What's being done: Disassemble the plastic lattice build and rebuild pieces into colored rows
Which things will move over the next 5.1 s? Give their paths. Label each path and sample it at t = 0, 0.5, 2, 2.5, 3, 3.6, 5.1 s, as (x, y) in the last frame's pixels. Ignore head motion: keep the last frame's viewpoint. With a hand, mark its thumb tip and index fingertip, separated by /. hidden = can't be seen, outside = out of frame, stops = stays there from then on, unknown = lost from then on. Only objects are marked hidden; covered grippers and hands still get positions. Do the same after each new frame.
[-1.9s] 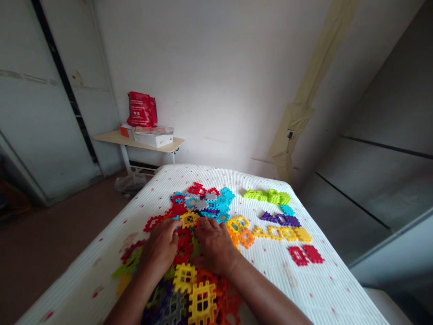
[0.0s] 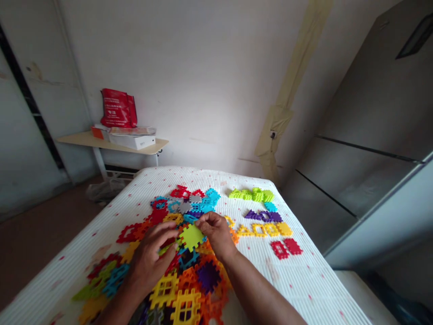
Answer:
solid lime green square tile: (191, 237) (187, 239) (269, 190) (269, 192) stops
lime green window lattice tile: (169, 247) hidden (172, 255) (172, 255) (172, 255) (172, 255) (175, 240)
left hand: (174, 241)/(177, 237) (178, 244)/(175, 248) (170, 234)/(168, 229) unknown
right hand: (197, 223)/(201, 227) (192, 228)/(194, 232) (268, 193)/(272, 190) (270, 195)/(272, 194) (270, 194)/(273, 192) (226, 241)/(221, 242) (222, 252)/(220, 257)

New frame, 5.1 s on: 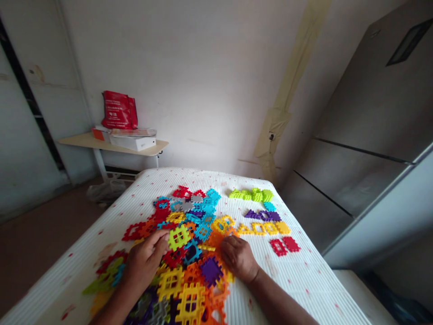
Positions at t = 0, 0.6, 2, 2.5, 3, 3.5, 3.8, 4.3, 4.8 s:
lime green window lattice tile: (179, 237) (179, 235) (249, 192) (249, 193) (246, 194) stops
small lime green lattice piece: hidden hidden hidden hidden hidden hidden (182, 236) (186, 230) (189, 224)
orange square lattice tile: (190, 228) (190, 228) (190, 228) (190, 228) (190, 228) (187, 232) (186, 216) stops
left hand: (167, 236)/(170, 236) (170, 236)/(169, 239) (169, 236)/(168, 237) (170, 236)/(169, 238) (171, 236)/(171, 237) (167, 246)/(178, 240) (165, 252)/(180, 249) (165, 249)/(175, 253) (172, 246)/(183, 238)
right hand: (223, 249)/(221, 254) (175, 254)/(185, 226) (248, 194)/(249, 195) (248, 195)/(248, 196) (240, 198)/(238, 195) (193, 241)/(184, 247) (202, 226)/(195, 226) (177, 243)/(186, 231) (193, 222)/(191, 219)

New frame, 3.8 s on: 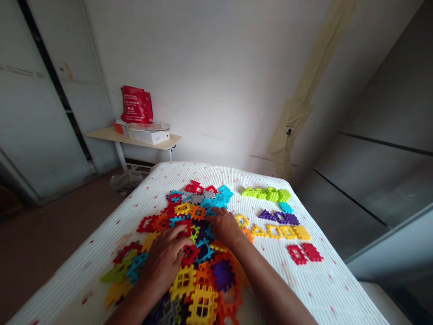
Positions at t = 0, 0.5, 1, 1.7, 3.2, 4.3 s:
small lime green lattice piece: (194, 233) (198, 227) (202, 221) (196, 237) (250, 189) (248, 190)
left hand: (177, 248)/(192, 246) (177, 245)/(187, 250) (184, 242)/(195, 235) (190, 244)/(190, 242) (187, 237)/(185, 231) (186, 236)/(185, 231)
right hand: (214, 224)/(207, 223) (189, 240)/(198, 227) (205, 219)/(203, 216) (200, 229)/(192, 229) (256, 192)/(249, 185) (251, 193)/(246, 187)

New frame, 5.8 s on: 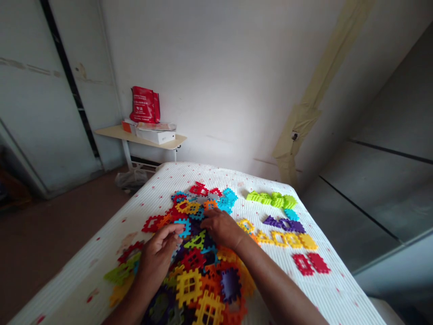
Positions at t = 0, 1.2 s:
lime green triangular lattice piece: (196, 241) (188, 260)
right hand: (207, 230)/(200, 231) (197, 256)/(178, 254)

